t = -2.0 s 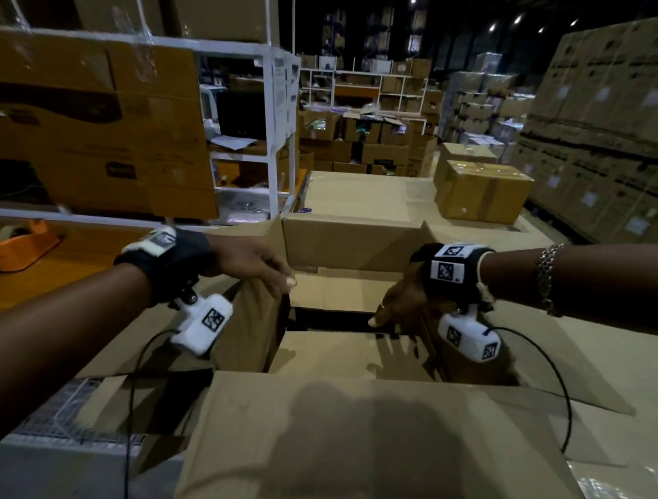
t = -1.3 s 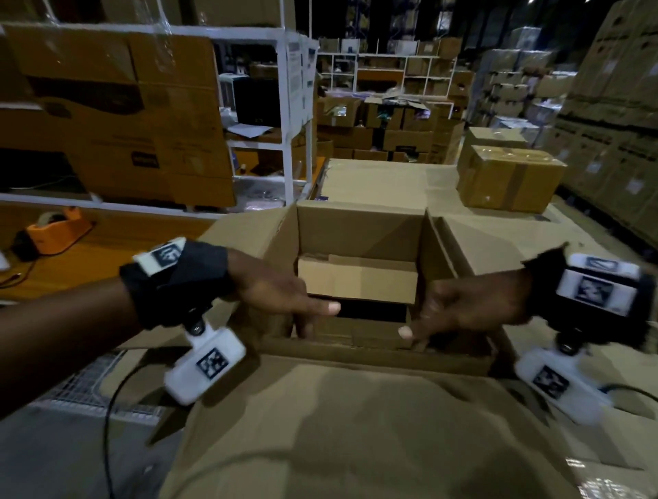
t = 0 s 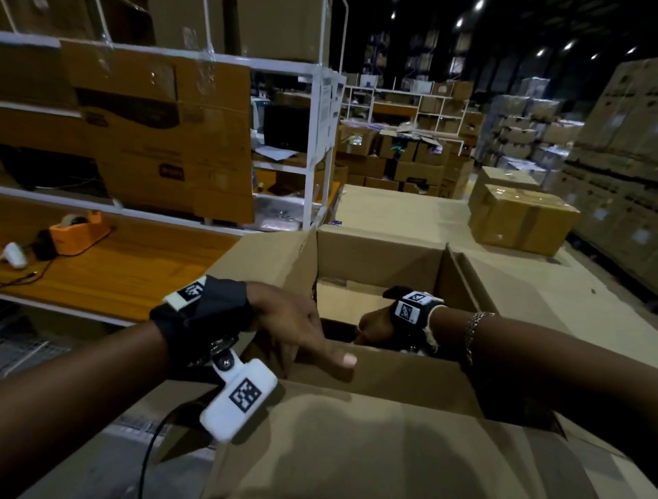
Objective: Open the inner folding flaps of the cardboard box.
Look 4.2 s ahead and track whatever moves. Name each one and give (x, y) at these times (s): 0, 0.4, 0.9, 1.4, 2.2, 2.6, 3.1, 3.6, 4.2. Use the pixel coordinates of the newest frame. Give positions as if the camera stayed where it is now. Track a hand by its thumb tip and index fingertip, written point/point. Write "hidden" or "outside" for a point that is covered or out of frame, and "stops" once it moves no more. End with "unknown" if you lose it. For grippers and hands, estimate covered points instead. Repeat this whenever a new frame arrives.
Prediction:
large open cardboard box: (372, 340) (384, 337) (369, 330) (374, 326) (368, 327) (372, 327) (374, 326) (368, 319) (361, 319)
left hand: (358, 356)/(321, 368) (325, 359)/(299, 367) (332, 360)/(334, 349) (337, 346)/(339, 321) (344, 362)/(343, 352) (355, 366)/(322, 376) (355, 331)/(350, 348) (374, 330)/(362, 346) (424, 327)/(402, 318)
right hand: (355, 346)/(366, 350) (356, 288)/(370, 276) (352, 291)/(373, 249) (368, 280)/(387, 252) (388, 276)/(403, 243) (395, 278)/(405, 234) (394, 278)/(405, 246) (396, 285)/(404, 247) (452, 302)/(443, 263)

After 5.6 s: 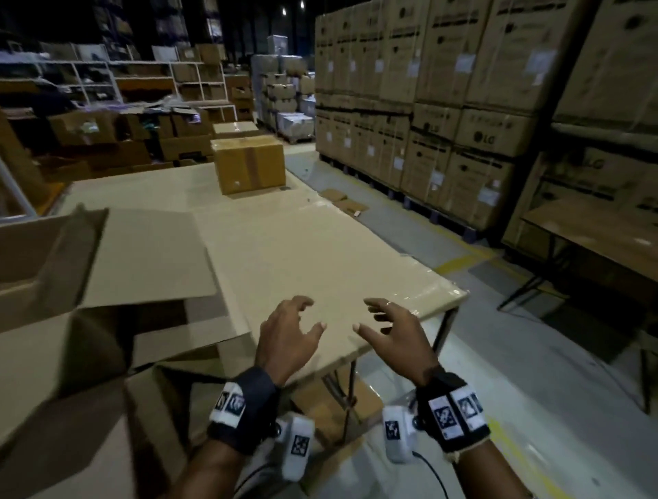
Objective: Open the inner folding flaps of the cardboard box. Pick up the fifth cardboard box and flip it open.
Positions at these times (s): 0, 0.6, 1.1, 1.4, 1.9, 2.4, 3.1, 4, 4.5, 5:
left hand: (327, 321)/(317, 304) (405, 294)/(387, 280) (423, 249)/(415, 245) (449, 218)/(436, 220) (451, 185)/(445, 185) (409, 160)/(401, 162) (337, 144)/(326, 150) (284, 146)/(270, 144) (275, 146)/(265, 145) (264, 150)/(253, 151)
right hand: (354, 324)/(363, 300) (483, 294)/(483, 273) (478, 240)/(474, 224) (482, 218)/(478, 206) (474, 180)/(464, 172) (422, 160)/(413, 153) (344, 150)/(338, 143) (282, 145)/(277, 144) (279, 137)/(277, 134) (279, 145)/(276, 147)

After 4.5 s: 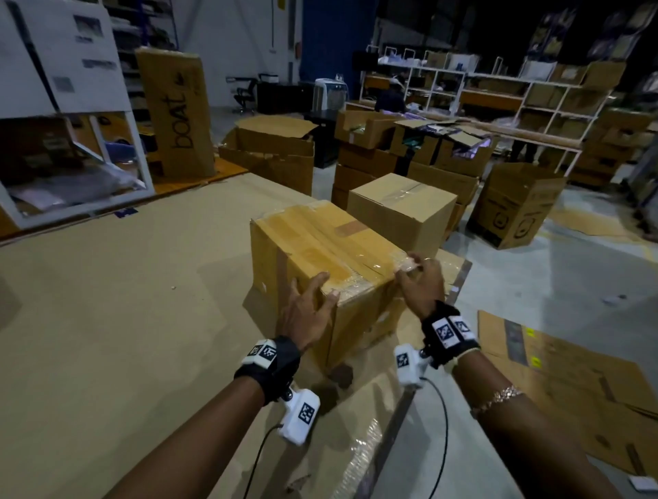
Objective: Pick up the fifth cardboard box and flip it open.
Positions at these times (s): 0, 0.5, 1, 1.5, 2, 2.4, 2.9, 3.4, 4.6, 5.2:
yellow-brown taped cardboard box: (329, 276) (317, 294) (235, 355) outside outside hidden hidden hidden hidden hidden
left hand: (337, 291)/(328, 271) (285, 288)/(269, 272) (122, 378)/(106, 347) outside unknown
right hand: (397, 269)/(406, 260) (363, 292)/(368, 287) (239, 410)/(252, 392) outside unknown

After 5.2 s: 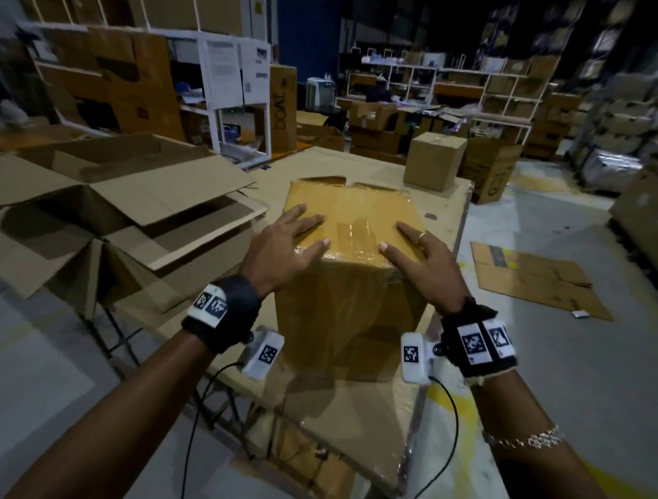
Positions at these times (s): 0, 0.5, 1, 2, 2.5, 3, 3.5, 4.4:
yellow-brown taped cardboard box: (350, 270) (354, 271) (350, 315) (344, 308) (348, 306) (343, 296) (248, 206) (48, 57)
left hand: (327, 238)/(321, 211) (318, 328)/(315, 276) (311, 406)/(316, 362) (339, 324)/(333, 292) (321, 306)/(323, 277) (313, 291)/(321, 265) (204, 213)/(222, 180) outside
right hand: (385, 243)/(401, 220) (379, 339)/(404, 285) (374, 407)/(383, 351) (365, 316)/(366, 304) (385, 307)/(391, 285) (368, 297)/(380, 266) (278, 221)/(292, 179) (40, 21)/outside

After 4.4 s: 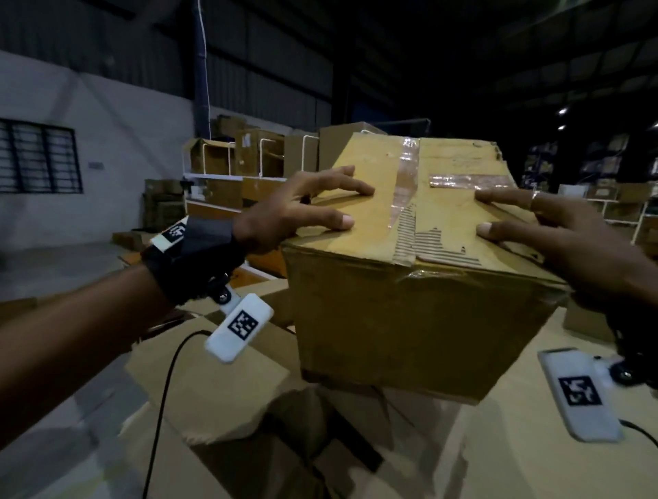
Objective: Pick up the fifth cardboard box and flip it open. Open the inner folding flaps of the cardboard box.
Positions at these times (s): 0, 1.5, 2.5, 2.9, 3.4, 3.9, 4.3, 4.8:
yellow-brown taped cardboard box: (411, 262) (283, 250) (268, 286) (270, 292) (283, 299) (280, 290) (287, 302) (290, 303)
left hand: (343, 222)/(367, 190) (253, 227)/(279, 217) (247, 268)/(274, 269) (248, 283)/(273, 278) (263, 294)/(286, 285) (268, 268)/(283, 268) (272, 287)/(284, 286) (277, 292)/(283, 276)
right hand: (475, 233)/(473, 188) (309, 233)/(322, 220) (307, 289)/(317, 275) (311, 296)/(314, 284) (309, 297)/(323, 294) (320, 260)/(330, 268) (318, 296)/(327, 299) (311, 307)/(315, 305)

